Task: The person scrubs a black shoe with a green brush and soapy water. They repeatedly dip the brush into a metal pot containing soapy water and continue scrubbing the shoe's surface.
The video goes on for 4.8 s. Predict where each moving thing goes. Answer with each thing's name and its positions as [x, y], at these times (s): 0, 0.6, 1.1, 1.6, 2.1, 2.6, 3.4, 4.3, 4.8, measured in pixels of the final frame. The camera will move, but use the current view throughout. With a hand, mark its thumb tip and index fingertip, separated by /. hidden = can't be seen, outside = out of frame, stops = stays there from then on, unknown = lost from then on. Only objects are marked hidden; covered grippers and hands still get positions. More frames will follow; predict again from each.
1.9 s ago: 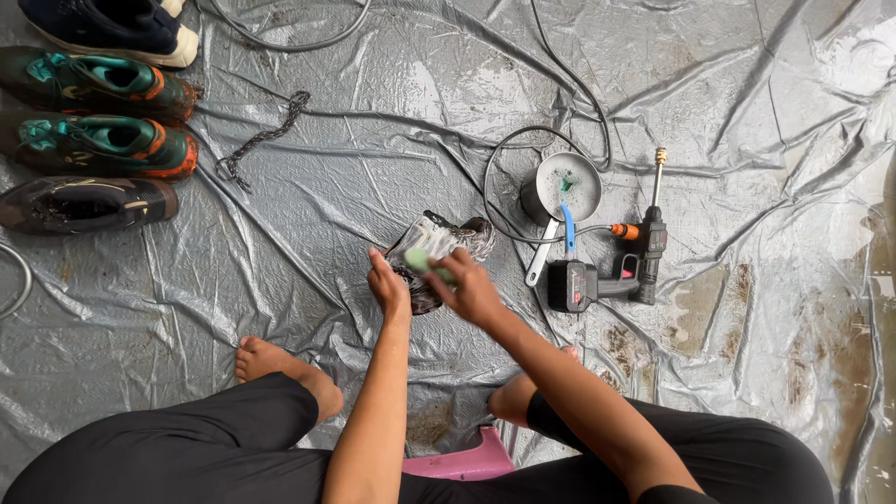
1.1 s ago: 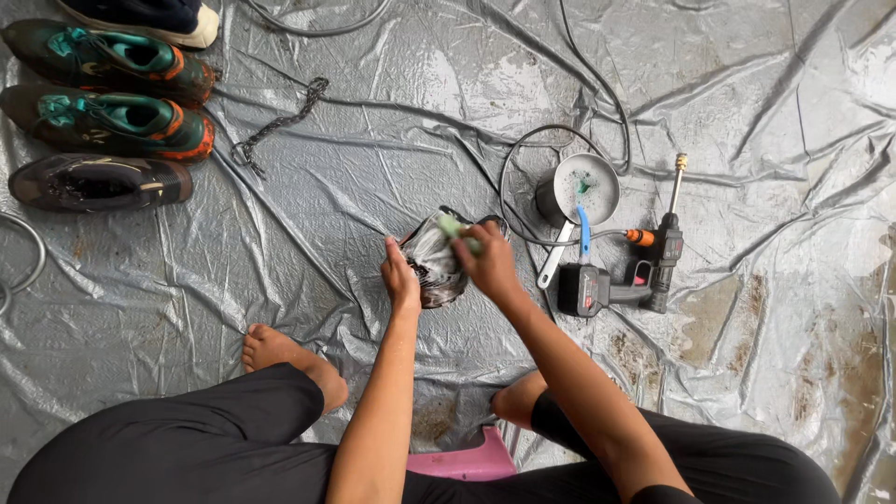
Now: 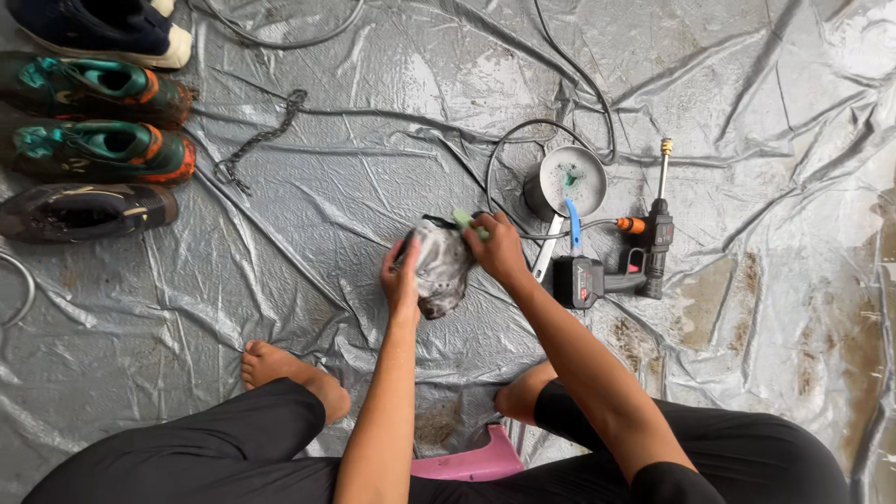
soapy black shoe: [441, 263] [434, 257] [436, 264] [424, 271] [428, 262] [431, 269] [429, 268] [426, 258] [427, 269]
green scrub brush: [469, 224] [431, 265] [480, 230] [426, 259] [428, 275] [473, 229] [466, 230] [412, 303] [449, 251]
left hand: [425, 241]/[408, 242] [400, 254]/[390, 253] [406, 249]/[397, 257] [409, 270]/[393, 276] [397, 268]/[395, 273] [402, 264]/[402, 266] [399, 265]/[399, 266] stops
right hand: [465, 232]/[473, 226] [431, 279]/[436, 272] [477, 238]/[484, 234] [423, 275]/[428, 267] [429, 288]/[430, 279] [469, 239]/[476, 234] [463, 243]/[469, 237] [415, 315]/[416, 307] [450, 260]/[455, 255]

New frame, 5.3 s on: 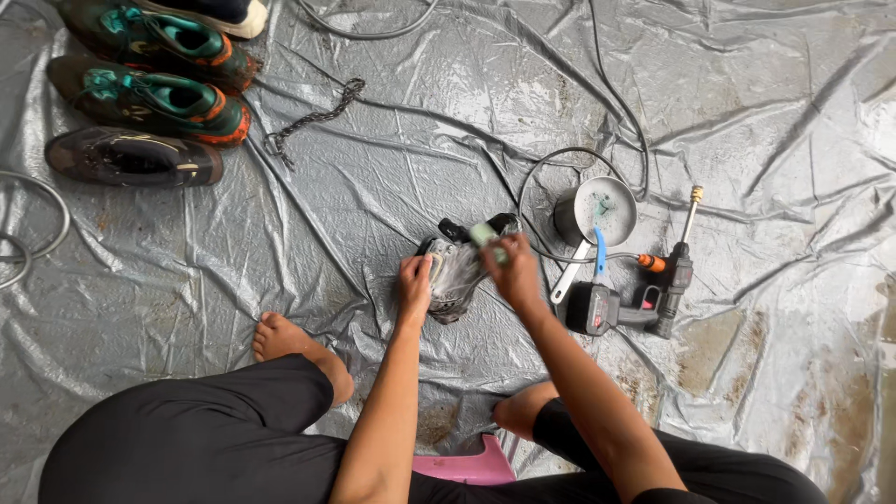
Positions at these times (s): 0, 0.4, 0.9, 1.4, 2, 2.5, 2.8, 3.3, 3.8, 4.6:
soapy black shoe: [456, 269] [458, 269] [459, 268] [465, 271] [476, 268] [477, 265] [473, 264] [463, 252] [453, 259] [453, 260]
green scrub brush: [489, 241] [475, 248] [469, 247] [505, 242] [524, 242] [512, 246] [524, 240] [453, 286] [477, 259] [486, 254]
left hand: [427, 255]/[432, 261] [437, 254]/[439, 255] [437, 259]/[442, 256] [443, 263]/[446, 263] [447, 263]/[448, 265] [446, 260]/[447, 262] [440, 257]/[442, 260] [437, 255]/[422, 258] [428, 259]/[410, 265] [429, 258]/[409, 265]
right hand: [482, 251]/[489, 247] [468, 256]/[476, 255] [463, 257]/[473, 255] [497, 251]/[505, 249] [516, 249]/[525, 247] [505, 257]/[512, 252] [520, 254]/[527, 246] [459, 304]/[455, 294] [491, 278]/[491, 271] [486, 266]/[490, 260]

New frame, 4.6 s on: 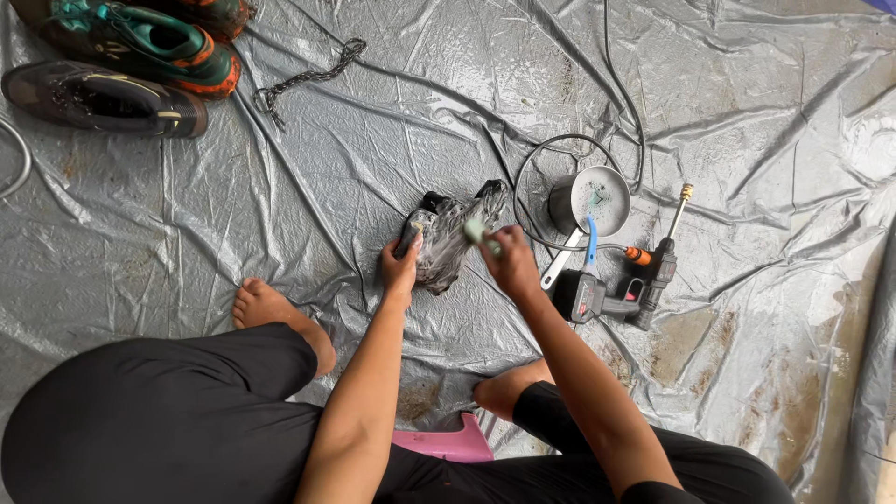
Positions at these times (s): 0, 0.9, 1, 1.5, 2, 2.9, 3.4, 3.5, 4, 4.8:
soapy black shoe: [445, 238] [445, 234] [448, 234] [419, 219] [394, 238] [407, 240] [406, 241] [405, 242] [406, 238] [407, 235]
green scrub brush: [480, 234] [493, 274] [487, 277] [425, 251] [415, 265] [486, 232] [448, 250] [460, 242] [486, 217] [486, 221]
left hand: [421, 235]/[400, 241] [440, 259]/[432, 272] [442, 259]/[439, 276] [398, 235]/[373, 247] [398, 254]/[346, 248] [399, 257]/[350, 248] [420, 272]/[350, 251] [419, 269]/[349, 251] [419, 264]/[349, 245] [421, 264]/[352, 244]
right hand: [479, 246]/[484, 241] [483, 284]/[496, 265] [472, 288]/[480, 269] [426, 262]/[428, 249] [412, 278]/[416, 266] [478, 238]/[485, 234] [448, 262]/[448, 248] [461, 253]/[462, 241] [481, 220]/[486, 216] [478, 227]/[483, 221]

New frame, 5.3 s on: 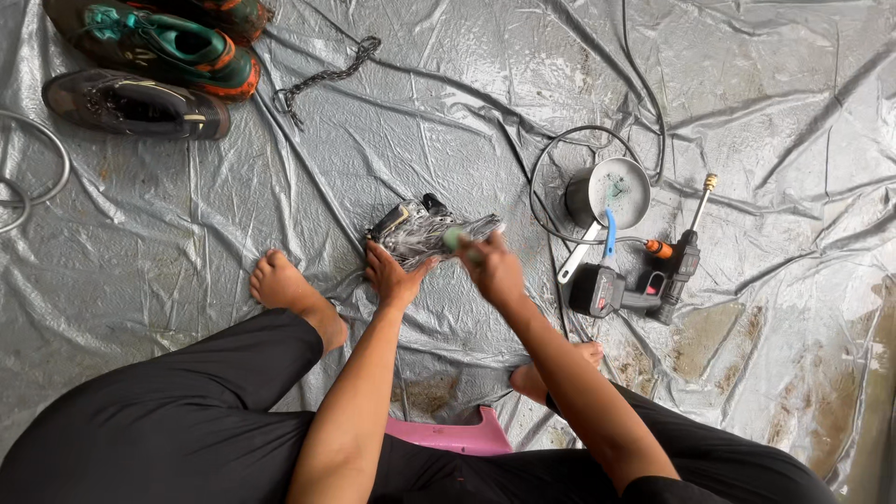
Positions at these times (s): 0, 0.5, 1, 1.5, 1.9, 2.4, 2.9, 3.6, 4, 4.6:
green scrub brush: [461, 244] [464, 238] [517, 216] [486, 223] [511, 221] [456, 235] [458, 240] [475, 222] [483, 221] [489, 224]
right hand: [456, 253]/[458, 243] [464, 246]/[462, 234] [509, 222]/[515, 217] [477, 230]/[480, 222] [505, 231]/[511, 223] [455, 246]/[458, 236] [455, 251]/[454, 240] [470, 232]/[474, 224] [475, 230]/[479, 220] [491, 230]/[493, 224]

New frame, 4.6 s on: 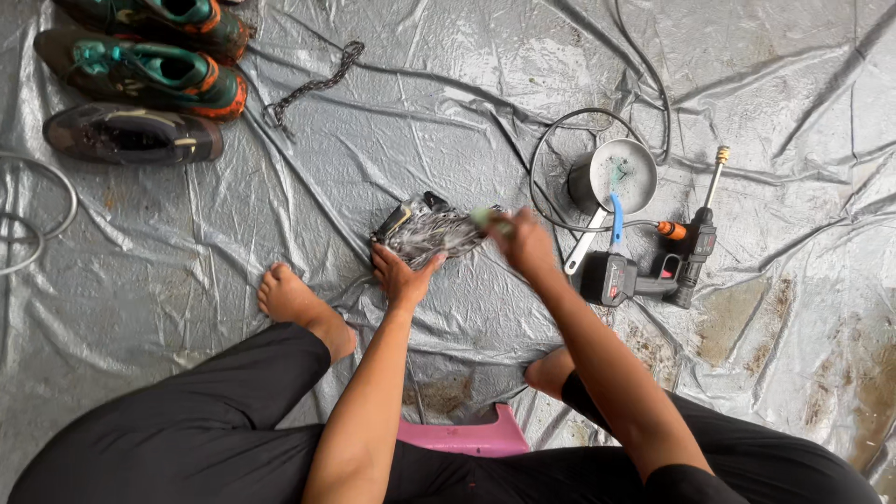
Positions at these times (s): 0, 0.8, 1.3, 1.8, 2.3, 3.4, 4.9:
green scrub brush: [489, 221] [490, 218] [505, 217] [502, 209] [509, 205] [522, 204] [519, 227]
left hand: [443, 255]/[377, 245] [443, 255]/[378, 245] [446, 253]/[378, 242] [446, 252]/[378, 242] [449, 247]/[382, 239] [452, 250]/[382, 241] [456, 275]/[425, 234]
right hand: [491, 227]/[493, 221] [489, 225]/[490, 218] [500, 224]/[504, 215] [495, 217]/[500, 208] [502, 208]/[510, 201] [516, 210]/[523, 202] [511, 235]/[516, 227]

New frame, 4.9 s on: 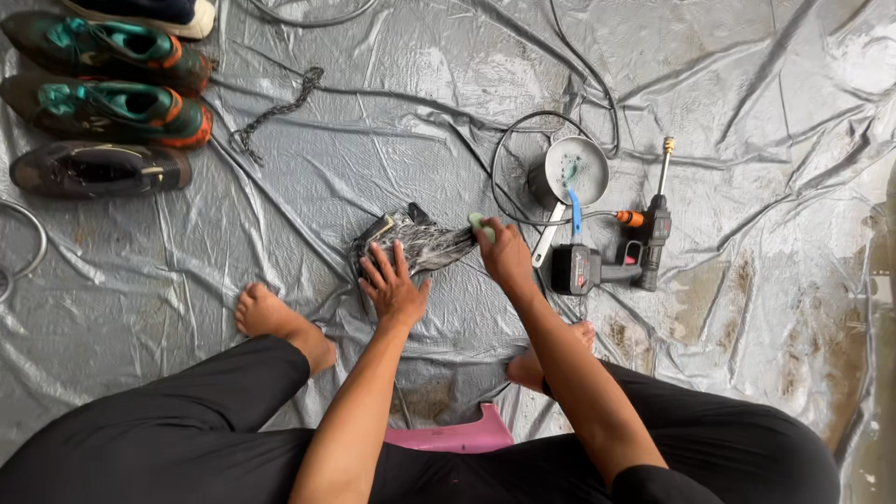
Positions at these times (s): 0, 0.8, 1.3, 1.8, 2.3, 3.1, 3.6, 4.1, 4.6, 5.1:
green scrub brush: [482, 227] [469, 237] [476, 229] [448, 244] [426, 263] [446, 241] [435, 259] [456, 243] [441, 268] [439, 256]
right hand: [474, 235]/[479, 227] [464, 243]/[469, 236] [470, 237]/[479, 227] [445, 254]/[449, 244] [423, 277]/[426, 260] [443, 252]/[450, 238] [429, 272]/[429, 258] [454, 254]/[455, 241] [442, 284]/[438, 266] [438, 272]/[432, 252]

